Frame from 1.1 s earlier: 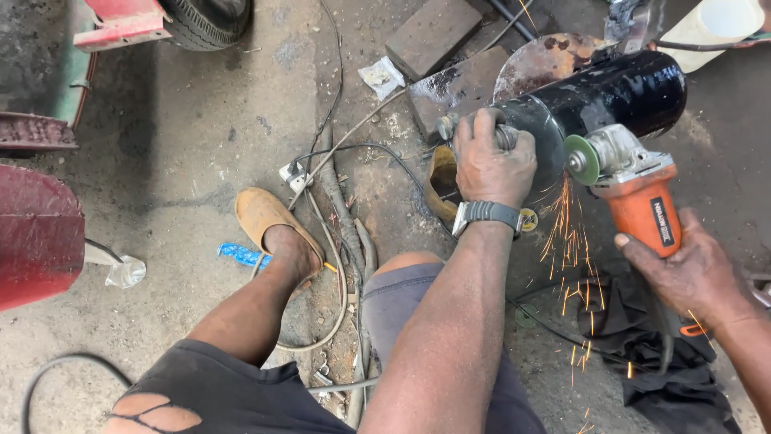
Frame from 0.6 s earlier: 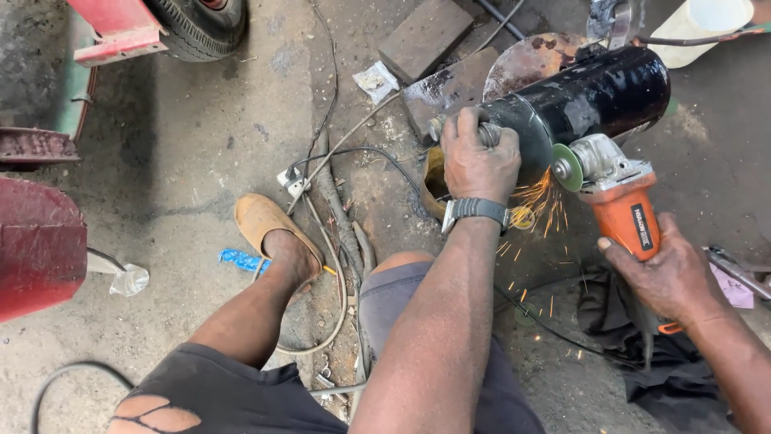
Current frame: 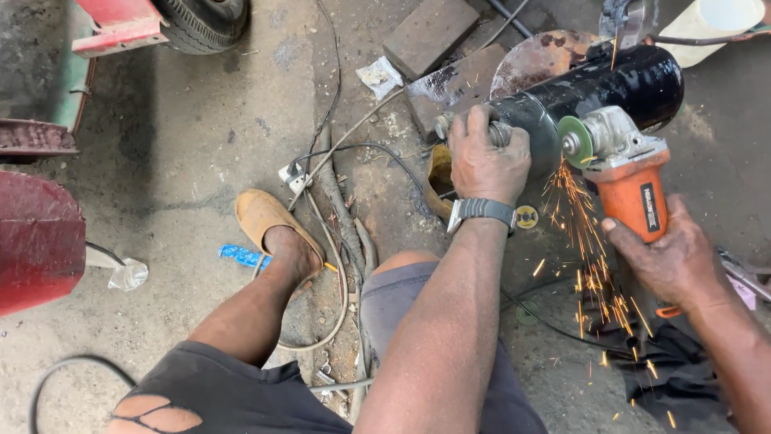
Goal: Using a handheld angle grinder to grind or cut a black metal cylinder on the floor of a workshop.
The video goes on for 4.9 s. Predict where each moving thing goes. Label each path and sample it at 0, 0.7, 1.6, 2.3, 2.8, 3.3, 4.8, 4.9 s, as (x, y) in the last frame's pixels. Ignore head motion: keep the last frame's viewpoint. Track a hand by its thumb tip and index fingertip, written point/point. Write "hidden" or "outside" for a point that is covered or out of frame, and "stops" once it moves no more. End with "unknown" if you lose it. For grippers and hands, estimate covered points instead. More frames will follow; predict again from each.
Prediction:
orange angle grinder with green disc: (626, 175) (646, 200) (648, 135) (646, 138) (640, 128) stops
right hand: (611, 224)/(649, 229) (639, 247)/(671, 230) (652, 194)/(686, 175) (649, 201)/(680, 171) (639, 185)/(674, 177) (635, 191)/(672, 156) (639, 191)/(676, 150) (637, 190)/(672, 147)

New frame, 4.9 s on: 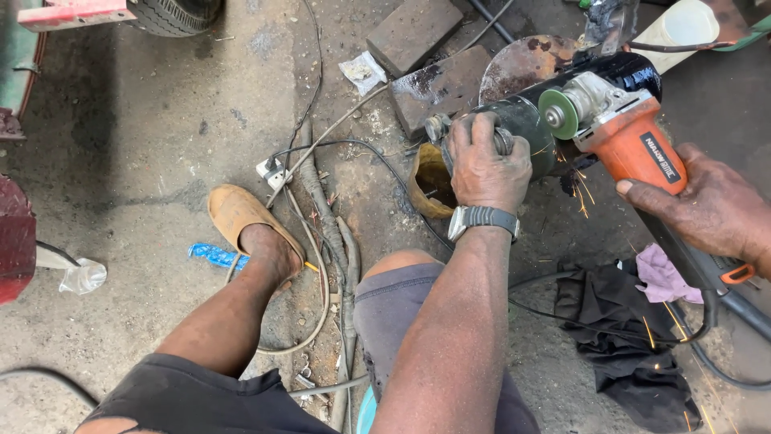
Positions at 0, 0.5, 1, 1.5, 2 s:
right hand: (624, 192)/(654, 152) (621, 186)/(653, 172) (629, 197)/(664, 195) (620, 189)/(655, 169) (627, 190)/(660, 184)

